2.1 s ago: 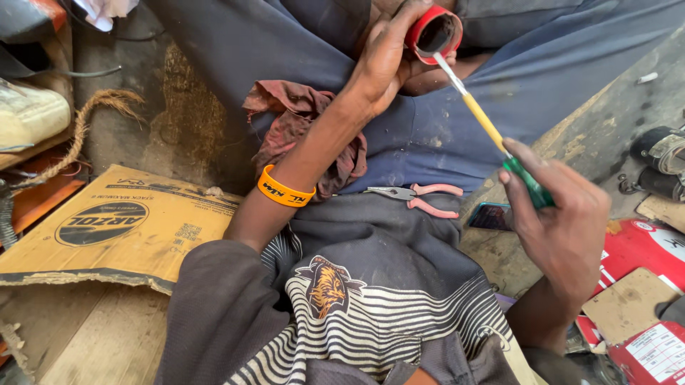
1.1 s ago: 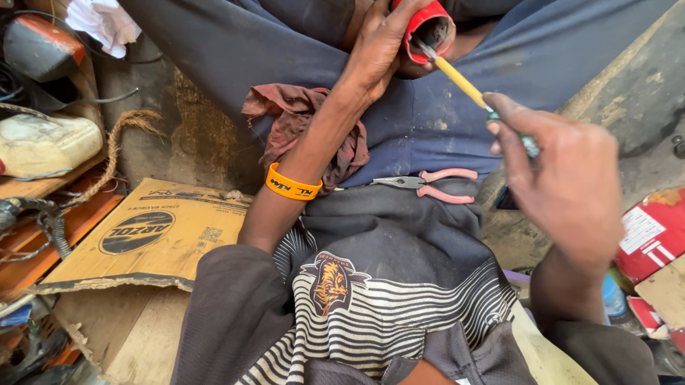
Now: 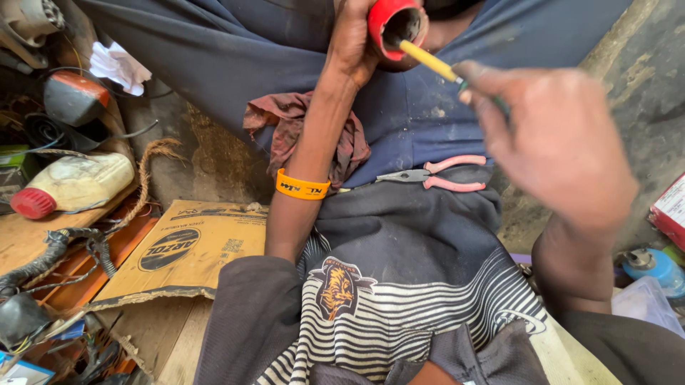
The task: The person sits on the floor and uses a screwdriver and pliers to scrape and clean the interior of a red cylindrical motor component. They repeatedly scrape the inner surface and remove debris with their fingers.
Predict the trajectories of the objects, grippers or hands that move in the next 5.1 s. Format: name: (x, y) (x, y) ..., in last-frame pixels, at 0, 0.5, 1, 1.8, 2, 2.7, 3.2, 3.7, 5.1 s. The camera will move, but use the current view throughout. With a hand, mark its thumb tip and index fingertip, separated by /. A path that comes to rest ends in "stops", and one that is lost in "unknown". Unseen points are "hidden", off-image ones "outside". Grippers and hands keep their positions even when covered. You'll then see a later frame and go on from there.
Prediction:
red cylindrical motor housing: (397, 27) (388, 9) (385, 6) (386, 15) (388, 14) (394, 15) (391, 18) (395, 22) (421, 65)
green-handled screwdriver with yellow shaft: (447, 73) (507, 173) (420, 129) stops
left hand: outside/(404, 3) outside outside outside outside outside outside outside (426, 24)/(445, 58)
right hand: (471, 97)/(462, 63) (533, 207)/(520, 169) (382, 88)/(377, 28) (376, 57)/(389, 38) (375, 57)/(387, 34) (374, 54)/(385, 41) (377, 52)/(384, 35) (378, 51)/(387, 38) (428, 92)/(433, 93)

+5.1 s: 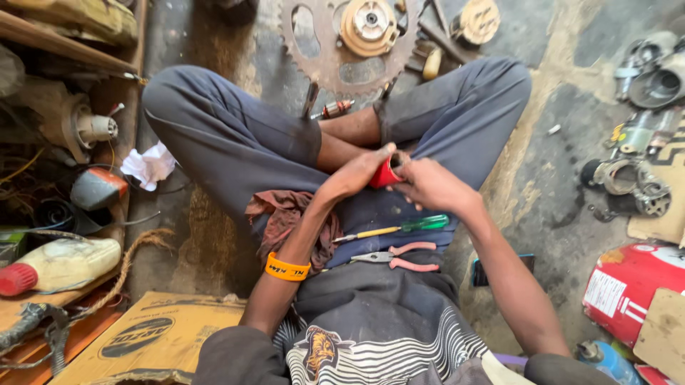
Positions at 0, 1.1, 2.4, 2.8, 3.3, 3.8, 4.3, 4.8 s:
red cylindrical motor housing: (386, 171) (393, 173) (418, 161) (407, 145) (411, 135) (383, 127) (386, 127) (394, 127)
green-handled screwdriver with yellow shaft: (391, 229) (391, 229) (391, 229) (391, 229) (391, 229) (391, 229) (421, 190) (441, 168)
left hand: (390, 148)/(402, 170) (390, 160)/(390, 158) (407, 156)/(421, 142) (411, 142)/(416, 125) (385, 153)/(414, 94) (401, 129)/(399, 102) (402, 135)/(388, 111) (404, 140)/(393, 120)
right hand: (392, 187)/(396, 189) (400, 192)/(408, 194) (398, 207)/(410, 183) (437, 157)/(446, 126) (439, 131)/(428, 111) (425, 166)/(428, 154) (449, 205)/(448, 189) (460, 191)/(456, 173)

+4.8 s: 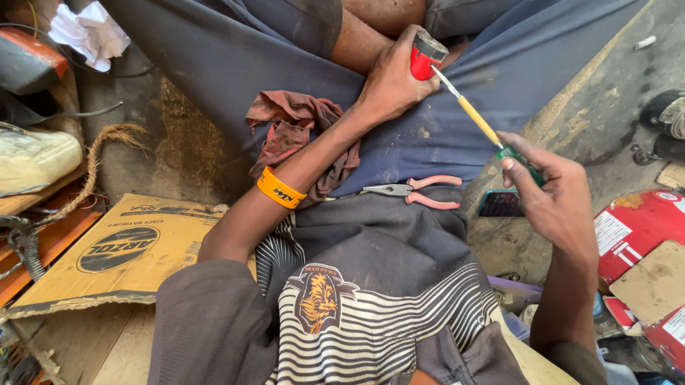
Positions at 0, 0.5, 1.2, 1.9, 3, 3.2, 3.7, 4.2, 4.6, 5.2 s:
red cylindrical motor housing: (426, 56) (427, 68) (426, 72) (419, 74) (415, 55) (402, 44) (358, 34) (369, 24) (379, 24) (382, 23)
green-handled screwdriver with yellow shaft: (487, 128) (477, 139) (469, 141) (461, 143) (476, 133) (474, 128) (416, 136) stops
left hand: (437, 76)/(426, 45) (427, 82)/(423, 41) (422, 86)/(423, 35) (414, 88)/(416, 49) (427, 73)/(416, 26) (417, 58)/(399, 18) (380, 38)/outside (395, 37)/outside (403, 35)/outside (398, 38)/outside
right hand: (507, 162)/(504, 134) (489, 169)/(486, 144) (475, 166)/(477, 143) (474, 167)/(465, 148) (485, 172)/(487, 143) (477, 165)/(482, 136) outside outside (425, 45)/(420, 33) (425, 44)/(417, 31)

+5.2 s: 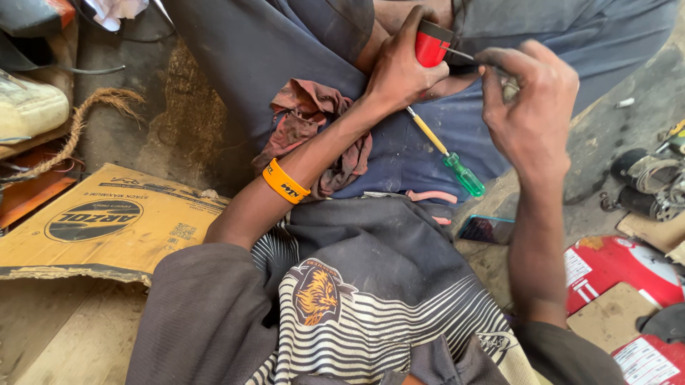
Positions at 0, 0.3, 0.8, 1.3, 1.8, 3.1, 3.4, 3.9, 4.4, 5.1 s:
red cylindrical motor housing: (431, 44) (435, 64) (437, 66) (436, 63) (430, 68) (424, 75) (433, 76) (442, 69) stops
thin metal pick with wooden handle: (487, 65) (486, 73) (484, 78) (472, 89) (471, 95) (480, 92) (480, 101) (472, 97) (469, 117) (467, 119)
left hand: (443, 61)/(431, 17) (437, 75)/(432, 19) (432, 79)/(433, 33) (433, 78)/(427, 33) (430, 82)/(423, 45) (425, 85)/(422, 56) (429, 87)/(435, 36) (438, 85)/(444, 31) (434, 81)/(445, 31) (435, 86)/(441, 26)
right hand: (489, 72)/(485, 59) (493, 77)/(487, 65) (490, 81)/(485, 76) (478, 97)/(472, 88) (476, 98)/(473, 90) (488, 101)/(482, 92) (482, 99)/(482, 96) (475, 103)/(467, 91) (462, 99)/(454, 103) (462, 101)/(452, 102)

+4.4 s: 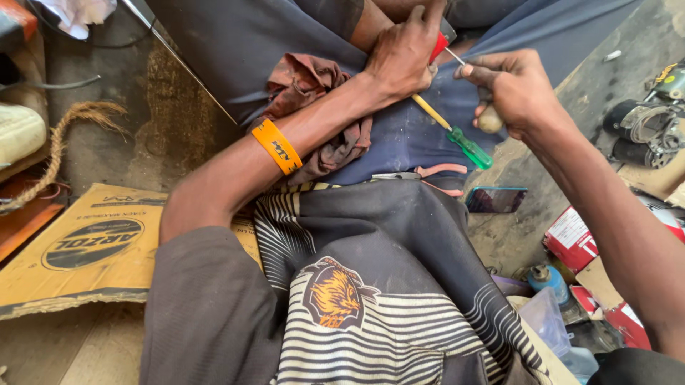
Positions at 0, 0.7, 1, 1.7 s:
thin metal pick with wooden handle: (474, 86) (471, 89) (473, 80) (490, 77)
left hand: (430, 54)/outside (432, 59)/outside (433, 64)/outside (441, 68)/(435, 9)
right hand: (465, 68)/(457, 73) (465, 70)/(454, 73) (470, 72)/(467, 59) (486, 59)/(477, 60)

